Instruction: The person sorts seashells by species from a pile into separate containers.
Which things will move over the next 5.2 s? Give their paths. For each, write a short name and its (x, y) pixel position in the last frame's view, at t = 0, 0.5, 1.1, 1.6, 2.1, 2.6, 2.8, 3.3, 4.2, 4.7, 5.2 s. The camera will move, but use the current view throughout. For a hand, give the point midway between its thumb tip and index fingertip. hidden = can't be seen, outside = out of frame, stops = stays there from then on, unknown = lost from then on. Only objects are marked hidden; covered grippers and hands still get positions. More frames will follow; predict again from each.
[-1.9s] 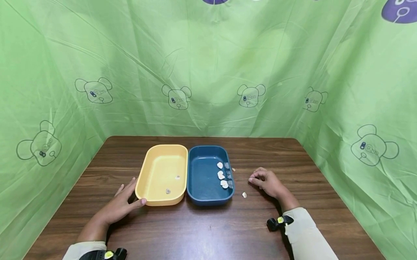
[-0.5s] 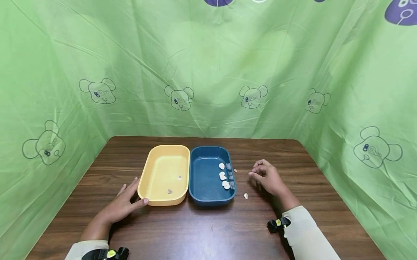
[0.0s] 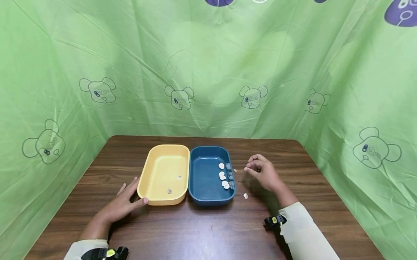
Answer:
small white seashell: (246, 169) (235, 166) (218, 166) (205, 169) (192, 171) (184, 174) (176, 175) (159, 177) stops
right hand: (245, 170) (233, 168) (216, 167) (202, 170) (190, 173) (181, 177) (179, 176) (184, 173) (205, 168) (218, 166) (233, 170)

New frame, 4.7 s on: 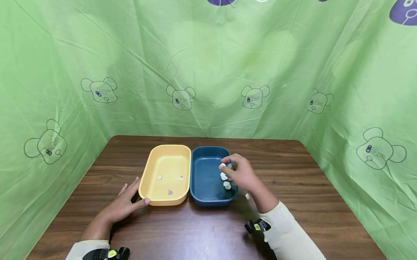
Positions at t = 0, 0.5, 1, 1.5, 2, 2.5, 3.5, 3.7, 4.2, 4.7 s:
right hand: (219, 167) (234, 171) (241, 177) (246, 183) (246, 186) (247, 192) (246, 199) (247, 198) stops

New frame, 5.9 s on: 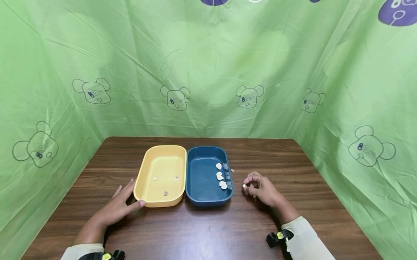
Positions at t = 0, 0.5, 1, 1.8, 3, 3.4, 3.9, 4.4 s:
small cream seashell: (244, 186) (245, 179) (241, 173) (226, 167) (183, 173) (177, 174) hidden hidden
right hand: (245, 189) (244, 182) (240, 176) (224, 169) (180, 176) (174, 177) (173, 176) (178, 175)

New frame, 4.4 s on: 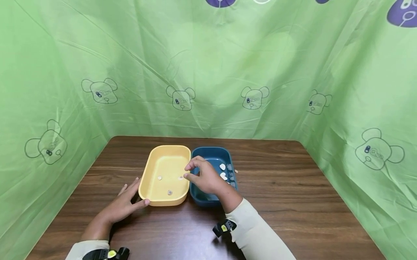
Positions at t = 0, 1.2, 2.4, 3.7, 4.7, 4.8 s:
right hand: (183, 175) (221, 166) (239, 168) (236, 173) stops

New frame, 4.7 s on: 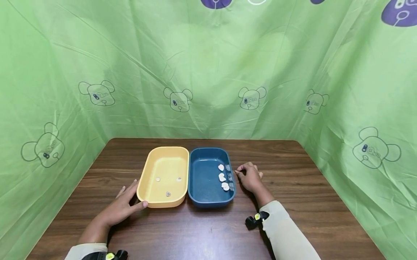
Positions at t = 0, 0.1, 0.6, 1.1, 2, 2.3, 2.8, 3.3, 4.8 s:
small pinkish-white seashell: (237, 172) (236, 172) (238, 171) (238, 171) (243, 164) (243, 160) (234, 156) (218, 157) (184, 167)
right hand: (236, 173) (237, 173) (238, 172) (239, 171) (245, 164) (245, 160) (236, 156) (219, 158) (184, 168)

